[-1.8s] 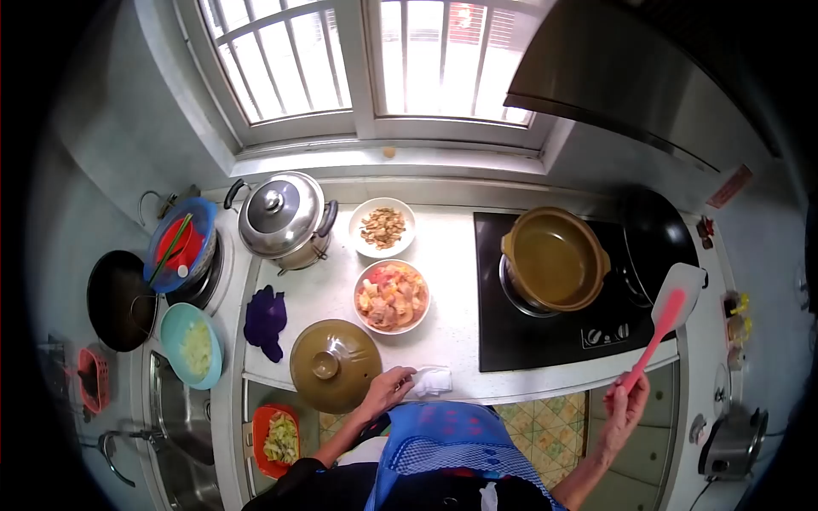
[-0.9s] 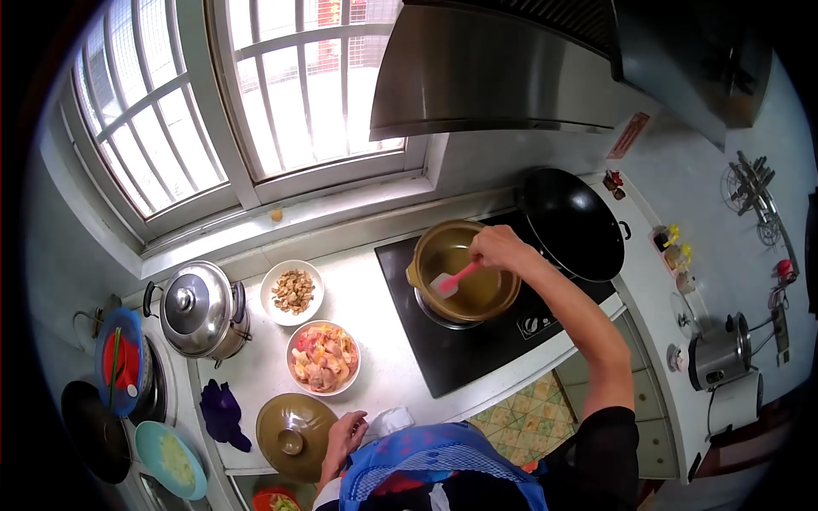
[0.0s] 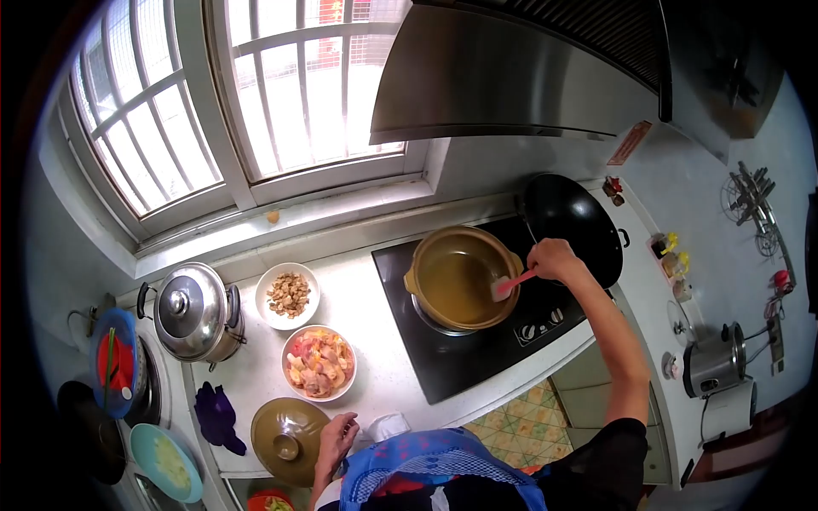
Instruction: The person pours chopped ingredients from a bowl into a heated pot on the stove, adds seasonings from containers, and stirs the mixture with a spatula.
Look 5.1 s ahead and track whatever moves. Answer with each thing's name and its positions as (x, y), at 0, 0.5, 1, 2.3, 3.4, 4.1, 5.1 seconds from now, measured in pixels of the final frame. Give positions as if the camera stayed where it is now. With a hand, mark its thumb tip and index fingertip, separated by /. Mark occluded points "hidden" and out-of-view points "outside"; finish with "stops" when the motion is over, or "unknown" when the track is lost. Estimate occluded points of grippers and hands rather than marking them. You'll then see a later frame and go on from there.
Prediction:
pink silicone spatula: (515, 281) (486, 275) (491, 282) (468, 288) (505, 273) (503, 301) (498, 298)
white bowl for chopped mushrooms: (288, 295) (288, 295) (288, 295) (288, 295) (289, 288) (405, 247) (477, 233)
left hand: (357, 428)/(355, 417) (357, 426)/(355, 415) (354, 423)/(351, 412) (281, 370)/(280, 362) (275, 316)/(279, 306) (373, 258)/(375, 233) (438, 235)/(444, 198)
right hand: (533, 270)/(532, 267) (517, 255)/(514, 252) (500, 265)/(498, 262) (501, 282)/(494, 278) (523, 277)/(525, 277) (539, 317)/(534, 309) (524, 322)/(522, 306)

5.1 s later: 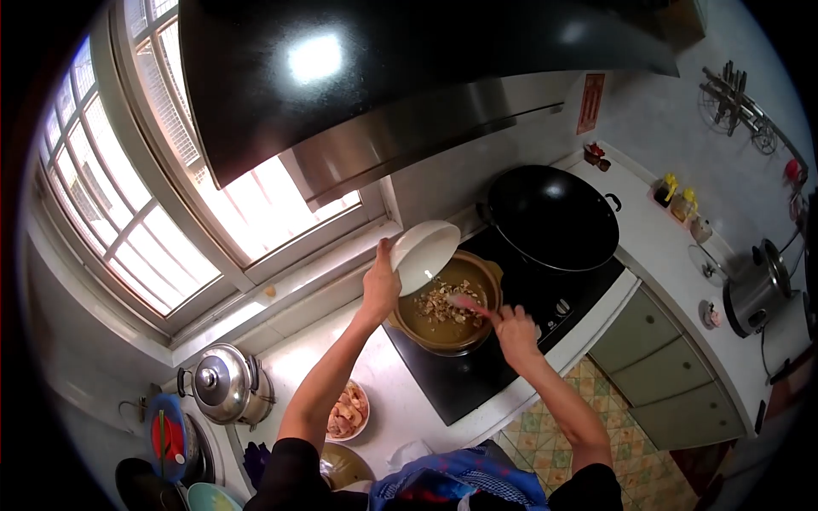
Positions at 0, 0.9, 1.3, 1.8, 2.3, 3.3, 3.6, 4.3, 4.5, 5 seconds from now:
pink silicone spatula: (478, 309) (481, 326) (483, 334) stops
white bowl for chopped mushrooms: (423, 257) (425, 284) (426, 276) (419, 269) (411, 259) (299, 342) (299, 347) stops
left hand: (389, 270)/(382, 237) (392, 289)/(399, 280) (393, 278)/(401, 271) (394, 272)/(396, 258) (384, 272)/(379, 252) (292, 362)/(293, 354) (295, 369)/(299, 361) (282, 368)/(271, 371) (286, 380)/(271, 374) (482, 364)/(498, 371)
right hand: (503, 327)/(497, 311) (416, 280)/(402, 255) (428, 265)/(416, 248) (423, 274)/(405, 260) (435, 291)/(424, 273) (440, 317)/(429, 300) (437, 316)/(435, 301) (451, 287)/(446, 296) (451, 295)/(448, 293) (456, 285)/(450, 284)

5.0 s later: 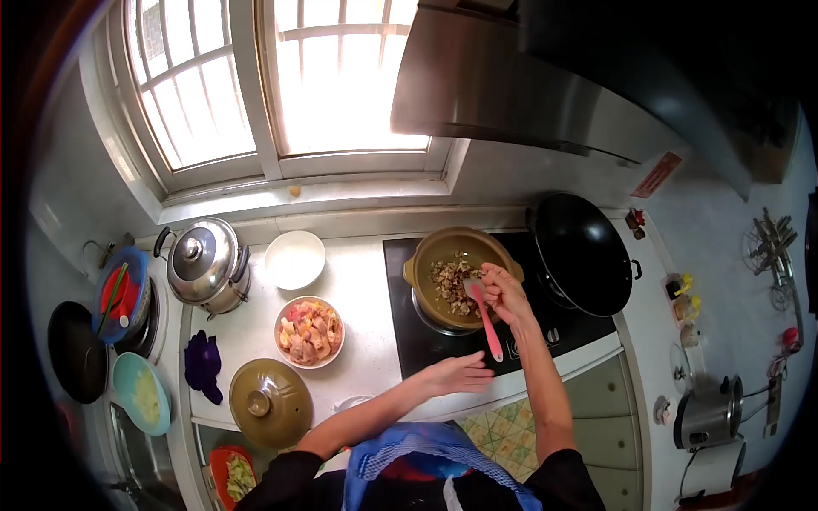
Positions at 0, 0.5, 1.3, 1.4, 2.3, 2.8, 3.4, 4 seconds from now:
pink silicone spatula: (486, 318) (477, 325) (464, 316) (464, 318) (363, 362) (271, 383) (170, 402) (290, 358)
left hand: (478, 354)/(487, 366) (486, 357)/(492, 361) (477, 372)/(478, 369) (477, 377)/(477, 370) (372, 427)/(374, 414) (296, 453)/(299, 439) (187, 450)/(186, 440) (269, 418)/(273, 402)
right hand: (490, 271)/(484, 267) (526, 254)/(521, 267) (502, 268)/(503, 257) (500, 286)/(492, 268) (479, 285)/(475, 274) (273, 387)/(280, 391) (195, 369)/(194, 365) (256, 406)/(255, 391)

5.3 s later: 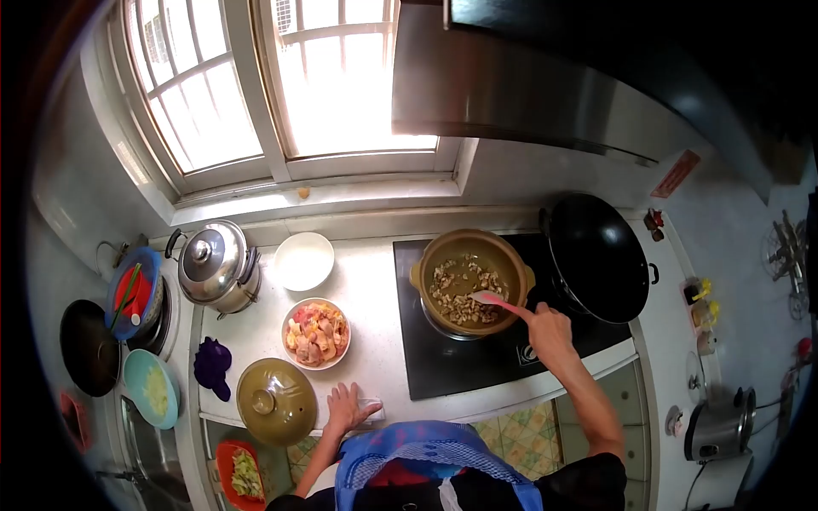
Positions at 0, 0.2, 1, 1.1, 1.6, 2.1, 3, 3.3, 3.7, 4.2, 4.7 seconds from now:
pink silicone spatula: (505, 304) (489, 312) (496, 322) (477, 312) (484, 300) (493, 271) (475, 267) (499, 269) (488, 272) (463, 289) (484, 282)
right hand: (535, 327)/(520, 306) (522, 331)/(505, 313) (527, 334)/(511, 322) (508, 327)/(493, 318) (519, 308)/(506, 304) (515, 279)/(513, 278) (500, 276)/(497, 273) (524, 282)/(522, 276) (515, 276)/(513, 276) (502, 294)/(489, 287) (511, 293)/(508, 290)

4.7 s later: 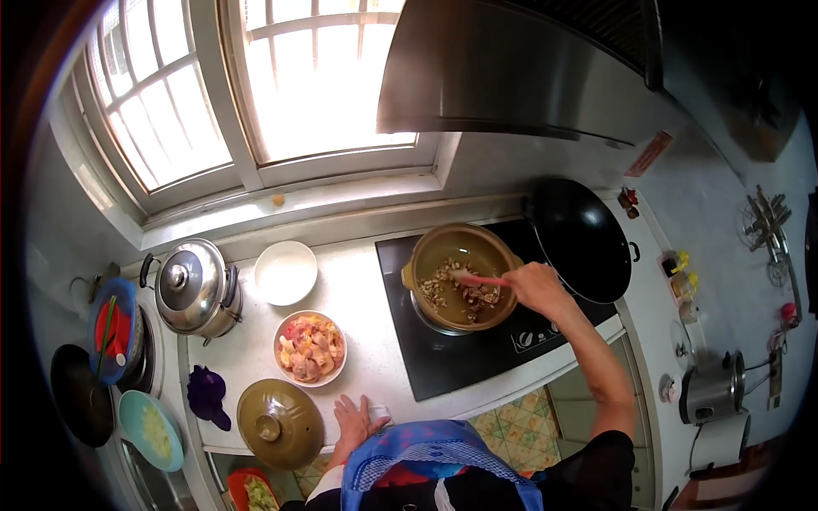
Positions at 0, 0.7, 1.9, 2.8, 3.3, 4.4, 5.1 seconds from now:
pink silicone spatula: (483, 280) (509, 299) (467, 266) (487, 287) (482, 261) (493, 265) (487, 276)
left hand: (389, 418)/(363, 397) (391, 418)/(364, 396) (390, 419)/(363, 396) (390, 420)/(363, 397) (389, 419)/(363, 397) (375, 421)/(356, 397) (323, 442)/(332, 435)
right hand: (511, 288)/(507, 285) (534, 292)/(530, 293) (496, 274)/(491, 272) (515, 284)/(511, 280) (508, 270)/(502, 264) (527, 278)/(520, 268) (523, 284)/(514, 278)

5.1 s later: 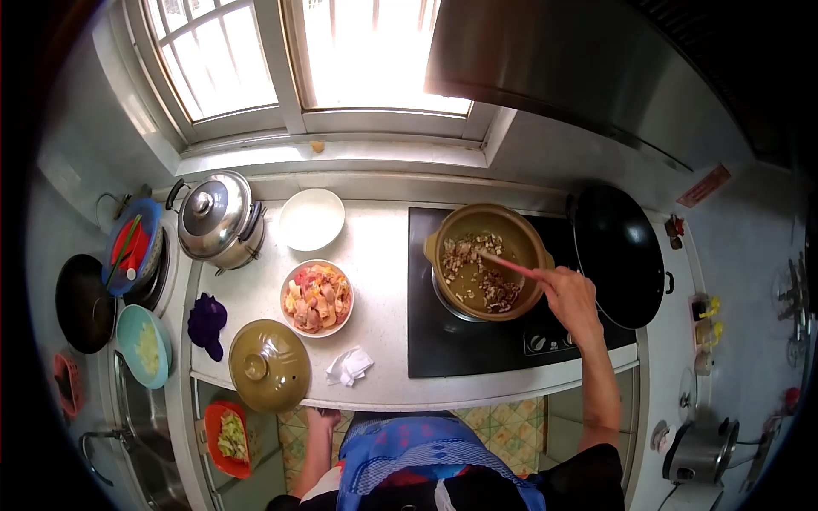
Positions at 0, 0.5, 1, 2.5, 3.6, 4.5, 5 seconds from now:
pink silicone spatula: (510, 264) (500, 291) (504, 307) (523, 256) (484, 260) (506, 292) (525, 259)
left hand: (308, 394)/(319, 390) (313, 387)/(320, 377) (269, 369)/(249, 351) (314, 391)/(318, 389) (330, 414)/(329, 415) stops
right hand: (546, 282)/(538, 273) (548, 302)/(538, 293) (545, 318)/(539, 307) (558, 270)/(544, 260) (514, 273)/(506, 263) (542, 282)/(535, 282) (554, 261)/(550, 256)

